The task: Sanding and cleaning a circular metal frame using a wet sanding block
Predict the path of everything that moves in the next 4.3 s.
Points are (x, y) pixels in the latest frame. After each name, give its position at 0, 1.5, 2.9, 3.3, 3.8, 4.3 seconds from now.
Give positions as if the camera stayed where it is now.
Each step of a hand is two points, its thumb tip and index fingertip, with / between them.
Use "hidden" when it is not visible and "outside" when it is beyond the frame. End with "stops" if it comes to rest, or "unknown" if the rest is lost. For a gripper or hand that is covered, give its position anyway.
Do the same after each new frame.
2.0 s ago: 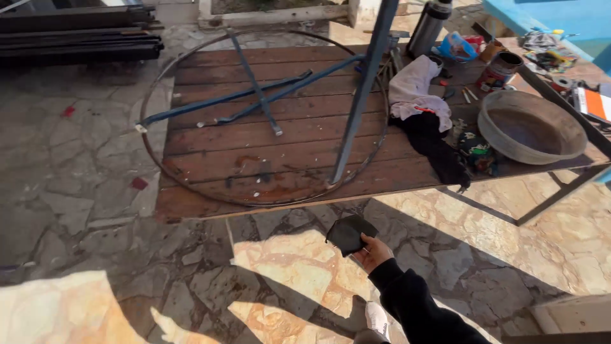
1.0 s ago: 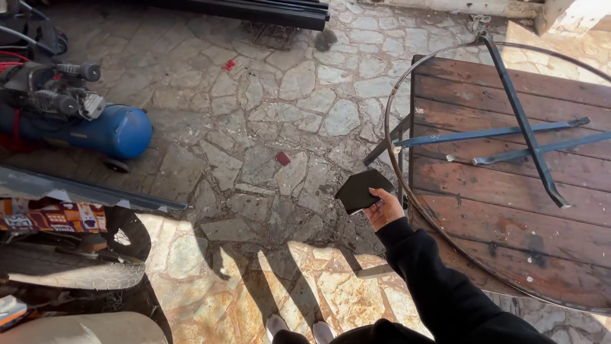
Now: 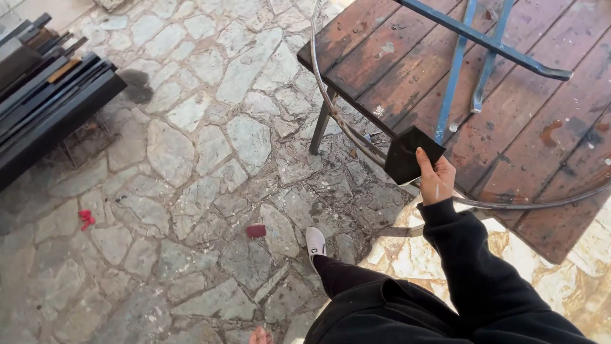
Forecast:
dark sandpaper sheet: (412, 155) (365, 152) (391, 165) (370, 159) (378, 146) (403, 168)
left hand: (272, 329)/(270, 321) (305, 111)/(333, 81) (306, 113)/(333, 89) (305, 118)/(334, 94) (303, 114)/(332, 77) (302, 113)/(332, 79)
right hand: (418, 145)/(418, 147) (325, 139)/(363, 150) (372, 138)/(404, 170) (348, 132)/(376, 167) (361, 120)/(381, 155) (394, 141)/(409, 176)

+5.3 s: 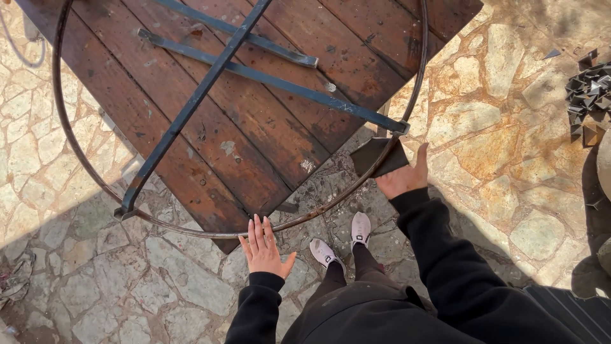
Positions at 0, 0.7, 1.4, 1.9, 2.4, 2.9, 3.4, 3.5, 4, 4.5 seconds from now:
dark sandpaper sheet: (379, 158) (373, 170) (343, 193) (343, 190) (334, 199) (378, 158) (367, 163) (357, 174) (355, 170) hidden
right hand: (428, 143)/(382, 140) (419, 150)/(378, 152) (316, 233)/(338, 190) (324, 234)/(338, 180) (317, 247)/(326, 191) (358, 191)/(375, 156) (348, 191)/(372, 162) (338, 199)/(363, 174) (326, 197)/(363, 181) (298, 213)/(329, 196)

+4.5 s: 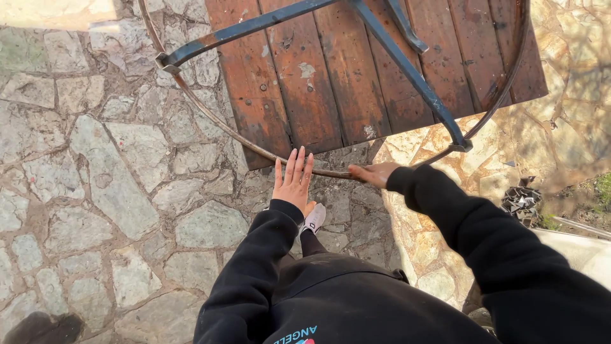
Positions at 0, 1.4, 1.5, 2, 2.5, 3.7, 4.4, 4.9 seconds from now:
dark sandpaper sheet: hidden (420, 159) (368, 173) (421, 155) hidden (349, 174) (355, 171) (402, 169)
left hand: (314, 201)/(312, 156) (306, 201)/(306, 157) (308, 200)/(307, 156) (312, 204)/(310, 158) (256, 209)/(251, 160) (239, 188)/(240, 144) (210, 188)/(201, 149) (249, 188)/(255, 157)
right hand: (348, 166)/(363, 169) (391, 173)/(412, 156) (353, 190)/(372, 168) (393, 166)/(418, 148) unknown

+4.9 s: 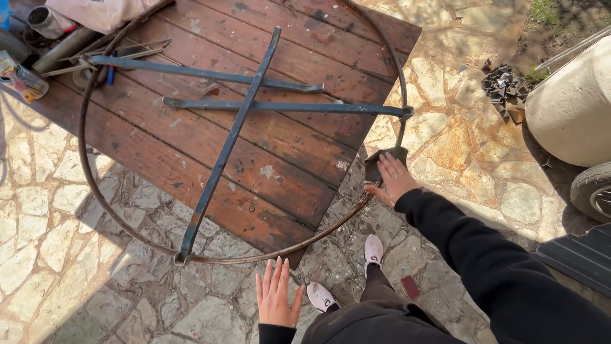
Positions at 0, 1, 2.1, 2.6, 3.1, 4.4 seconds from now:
dark sandpaper sheet: (385, 164) (388, 140) (399, 104) (398, 93) (400, 106) (365, 27)
left hand: (302, 283)/(286, 258) (364, 209)/(351, 187) (360, 158)/(354, 134) (408, 110)/(394, 92) (429, 91)/(411, 78) outside
right hand: (364, 192)/(375, 161) (365, 181)/(381, 146) (406, 121)/(397, 99) (403, 106)/(389, 93) (419, 122)/(393, 96) (388, 46)/(361, 36)

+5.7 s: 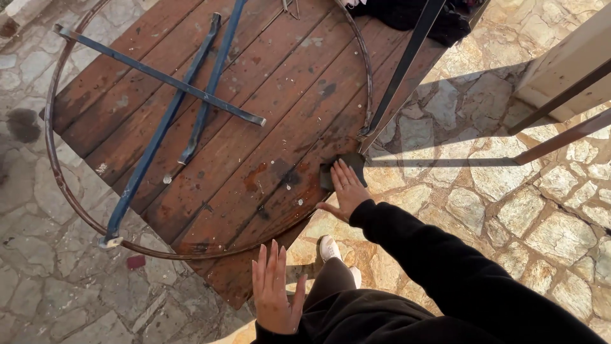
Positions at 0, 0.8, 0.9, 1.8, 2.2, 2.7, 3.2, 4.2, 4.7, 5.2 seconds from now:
dark sandpaper sheet: (342, 171) (340, 178) (348, 165) (346, 174) (349, 166) (342, 188) (366, 162) (358, 181) (357, 172) (350, 171)
left hand: (303, 273)/(283, 246) (307, 237)/(289, 210) (308, 236)/(289, 209) (310, 237)/(295, 210) (308, 235)/(293, 208) (304, 236)/(289, 211) (299, 237)/(285, 218) (294, 232)/(276, 212) stops
right hand: (319, 202)/(333, 163) (316, 192)/(346, 167) (318, 188)/(348, 164) (325, 189)/(354, 164) (324, 190)/(353, 165) (324, 217)/(338, 175) (337, 210)/(356, 164) (334, 211)/(355, 169) (332, 210)/(353, 169) (327, 205)/(347, 169)

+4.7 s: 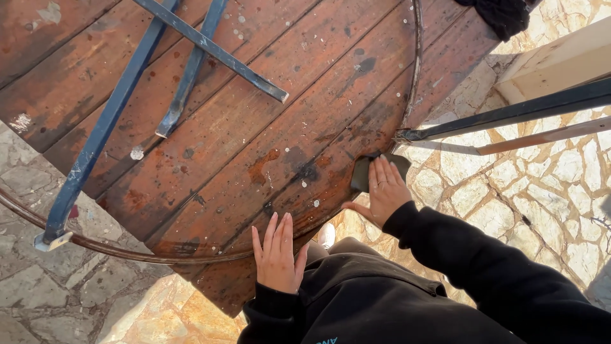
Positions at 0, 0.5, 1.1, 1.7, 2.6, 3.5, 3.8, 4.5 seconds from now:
dark sandpaper sheet: (378, 172) (374, 173) (376, 159) (379, 177) (363, 193) (341, 216) (359, 201) (304, 232)
left hand: (309, 243)/(290, 216) (303, 240)/(291, 216) (305, 247)/(292, 221) (299, 254)/(281, 230) (296, 269)/(273, 250) (342, 305)/(316, 296) (349, 323)/(323, 317) (350, 324)/(321, 318)
right hand: (344, 211)/(372, 166) (342, 207)/(370, 169) (351, 188)/(379, 159) (349, 215)/(372, 168) (345, 229)/(356, 179) (347, 225)/(338, 205) (361, 197)/(356, 195) (310, 225)/(307, 222)

